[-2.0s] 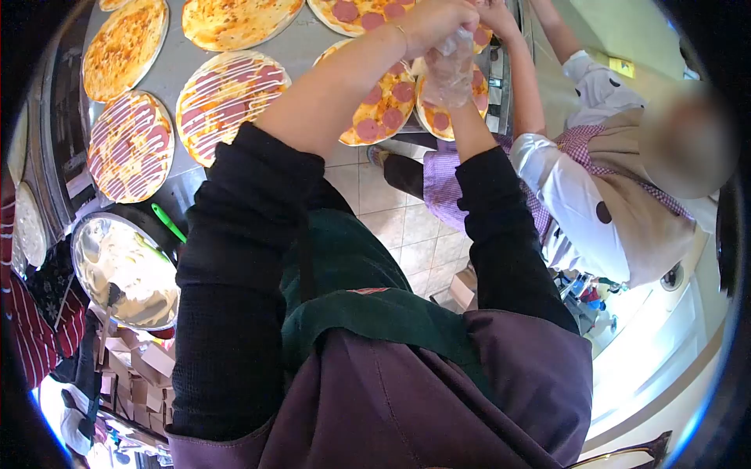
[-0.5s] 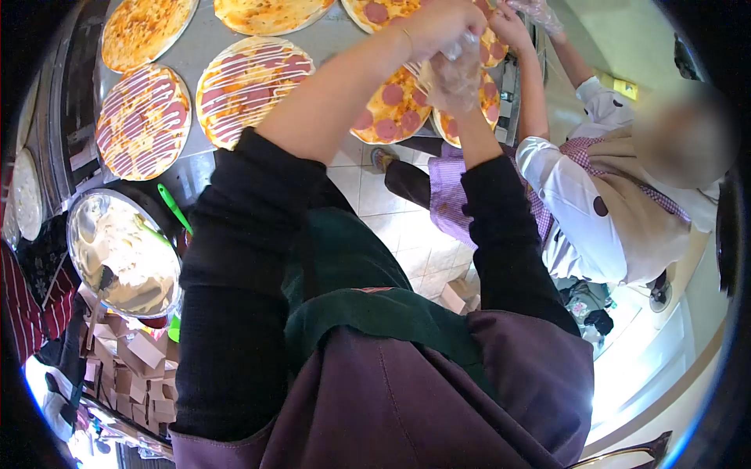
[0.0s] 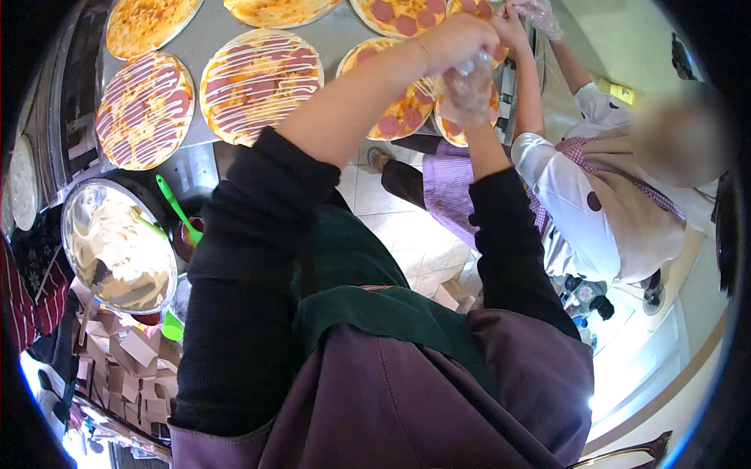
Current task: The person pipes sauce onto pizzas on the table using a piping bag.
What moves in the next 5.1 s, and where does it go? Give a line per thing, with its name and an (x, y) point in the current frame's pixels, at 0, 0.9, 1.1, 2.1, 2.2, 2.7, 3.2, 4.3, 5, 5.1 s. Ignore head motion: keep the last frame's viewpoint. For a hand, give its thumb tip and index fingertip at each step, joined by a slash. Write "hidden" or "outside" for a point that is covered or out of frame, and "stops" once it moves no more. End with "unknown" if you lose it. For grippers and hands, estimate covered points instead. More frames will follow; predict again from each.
clear plastic piping bag of white sauce: (468, 66) (462, 77) (407, 18) (444, 74) (447, 80) (412, 54) (386, 31) (420, 92) (410, 95) (397, 84)
left hand: (487, 46)/(480, 49) (483, 65)/(474, 65) outside (459, 53)/(451, 56) (461, 61)/(453, 64) (428, 29)/(419, 37) (399, 1)/(390, 14) (431, 67)/(423, 76) (423, 68)/(415, 79) (409, 58)/(403, 69)
right hand: (436, 62)/(449, 47) (433, 71)/(448, 58) (381, 26)/(390, 16) (410, 68)/(421, 57) (413, 76)/(424, 65) (381, 55)/(392, 35) (356, 38)/(370, 26) (383, 93)/(396, 72) (375, 94)/(384, 77) (365, 86)/(374, 73)

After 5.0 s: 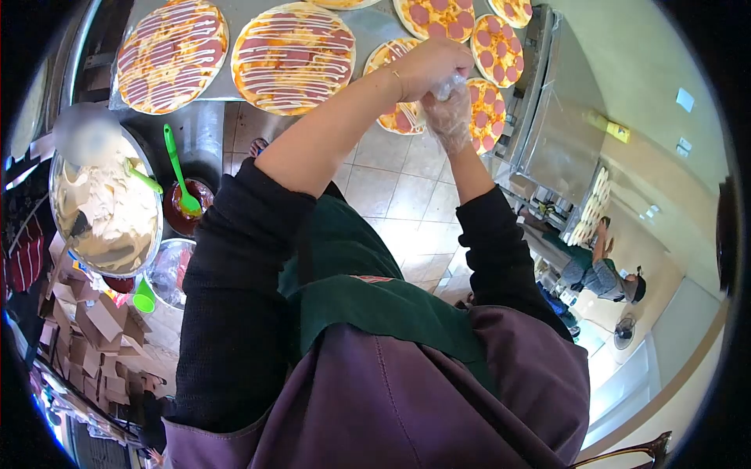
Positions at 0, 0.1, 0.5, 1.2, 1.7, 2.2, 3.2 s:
clear plastic piping bag of white sauce: (446, 88) (437, 75) (431, 78) (428, 84) (436, 83) (532, 155) (584, 18)
left hand: (464, 66)/(456, 74) (455, 54)/(447, 63) (448, 54)/(441, 63) (442, 60)/(434, 67) (457, 64)/(458, 65) (564, 127)/(558, 113) (621, 25)/(616, 27)
right hand: (413, 81)/(422, 69) (407, 72)/(416, 63) (403, 76)/(410, 62) (396, 83)/(402, 70) (407, 78)/(416, 63) (517, 97)/(524, 73) outside

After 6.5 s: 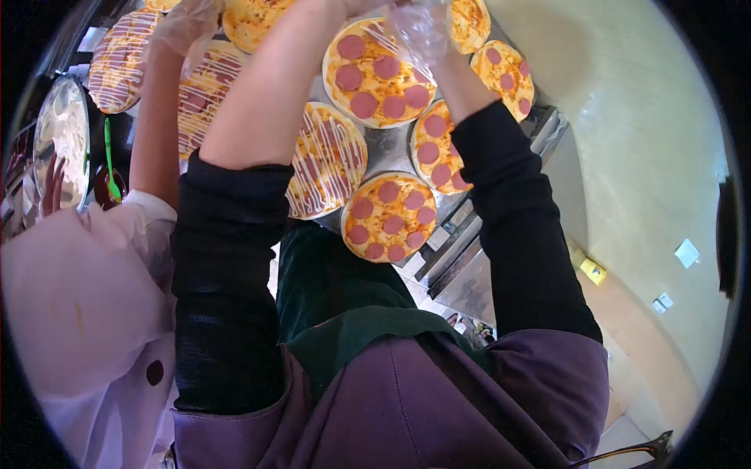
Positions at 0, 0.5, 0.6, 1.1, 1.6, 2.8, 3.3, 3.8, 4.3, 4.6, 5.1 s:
clear plastic piping bag of white sauce: (418, 26) (459, 59) (436, 39) (456, 68) (387, 29) (408, 65) (432, 94) (403, 77) (370, 65) (417, 102) (396, 91)
left hand: outside (504, 8)/(503, 9) outside (495, 24)/(481, 10) outside (450, 17)/(444, 25) (478, 48)/(472, 51) (439, 16)/(437, 32) outside/(399, 11) (452, 54)/(457, 52) (428, 42)/(433, 47)
right hand: outside (420, 35)/(422, 27) (396, 23)/(397, 15) (431, 43)/(429, 41) outside (386, 37)/(382, 26) (416, 60)/(414, 54) (360, 55)/(366, 37) (343, 31)/(334, 15) (393, 83)/(393, 67) (358, 74)/(360, 67)

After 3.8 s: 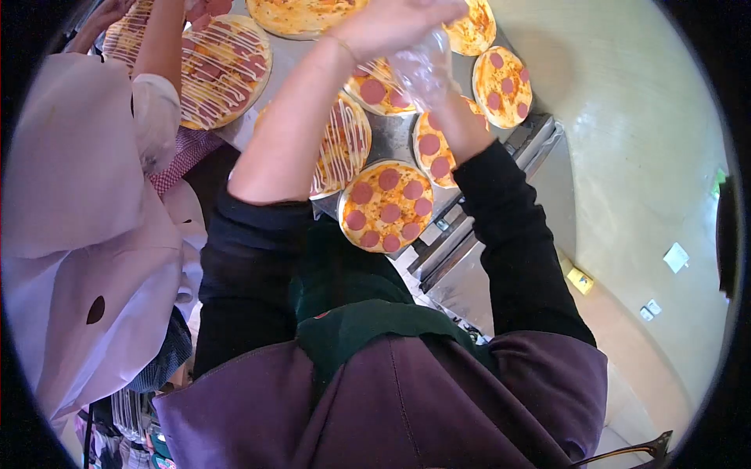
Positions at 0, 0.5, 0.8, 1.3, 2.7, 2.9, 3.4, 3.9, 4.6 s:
clear plastic piping bag of white sauce: (421, 59) (392, 44) (431, 83) (413, 71) (543, 136) (530, 117) (536, 130) (537, 133) (532, 135)
left hand: (462, 6)/(457, 20) outside (470, 39)/(472, 41) (451, 26)/(452, 34) (590, 131)/(586, 118) (578, 103)/(566, 82) (573, 112)/(567, 97) (574, 113)/(562, 111) (568, 118)/(560, 119)
right hand: (382, 37)/(388, 22) (366, 15)/(359, 1) (409, 65)/(411, 52) (376, 55)/(379, 49) (534, 116)/(536, 103) (524, 92)/(524, 78) (537, 106)/(534, 88) (519, 118)/(526, 104) (508, 115)/(512, 103)

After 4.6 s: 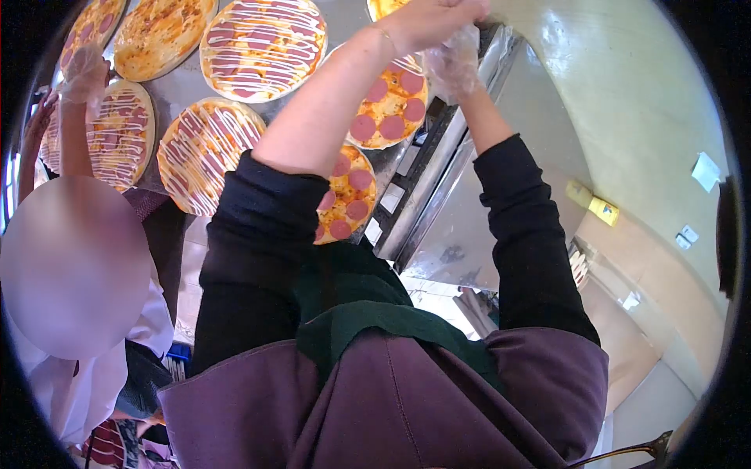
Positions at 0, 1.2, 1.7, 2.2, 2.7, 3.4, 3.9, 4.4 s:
clear plastic piping bag of white sauce: (454, 45) (397, 38) (388, 43) (445, 69) (414, 66) (410, 72) (339, 65) (406, 91)
left hand: outside/(480, 8) outside outside (473, 24)/(475, 28) (438, 12)/outside (432, 17)/outside outside/(365, 8) (434, 43)/(437, 34)
right hand: (419, 33)/(419, 17) (350, 17)/outside (369, 14)/(356, 0) (401, 57)/(406, 36) (385, 52)/(386, 37) (392, 51)/(382, 38) (302, 57)/(301, 48) (375, 74)/(373, 57)

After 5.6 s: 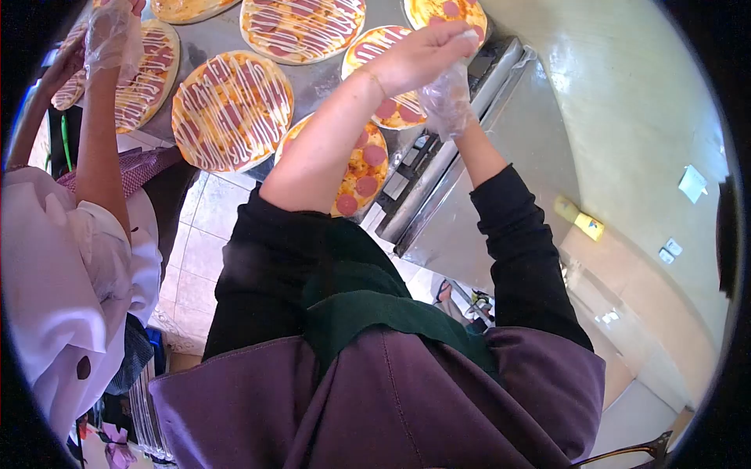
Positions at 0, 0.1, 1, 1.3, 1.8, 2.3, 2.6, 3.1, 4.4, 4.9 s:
clear plastic piping bag of white sauce: (446, 81) (447, 84) (398, 67) (434, 93) (409, 84) (400, 84) (442, 96) (390, 103) (401, 127) (383, 127)
left hand: (473, 44)/(479, 42) (476, 47)/(481, 44) (433, 13)/(436, 24) (463, 54)/(466, 48) (436, 39)/(442, 43) (423, 38)/(430, 43) (473, 64)/(473, 69) (445, 44)/(453, 32) (437, 85)/(442, 76) (410, 69)/(412, 66)
right hand: (408, 67)/(408, 51) (408, 71)/(409, 54) (362, 61)/(367, 32) (400, 76)/(400, 57) (373, 77)/(374, 61) (365, 77)/(368, 63) (413, 81)/(413, 54) (355, 83)/(356, 65) (366, 102)/(370, 79) (356, 101)/(357, 86)

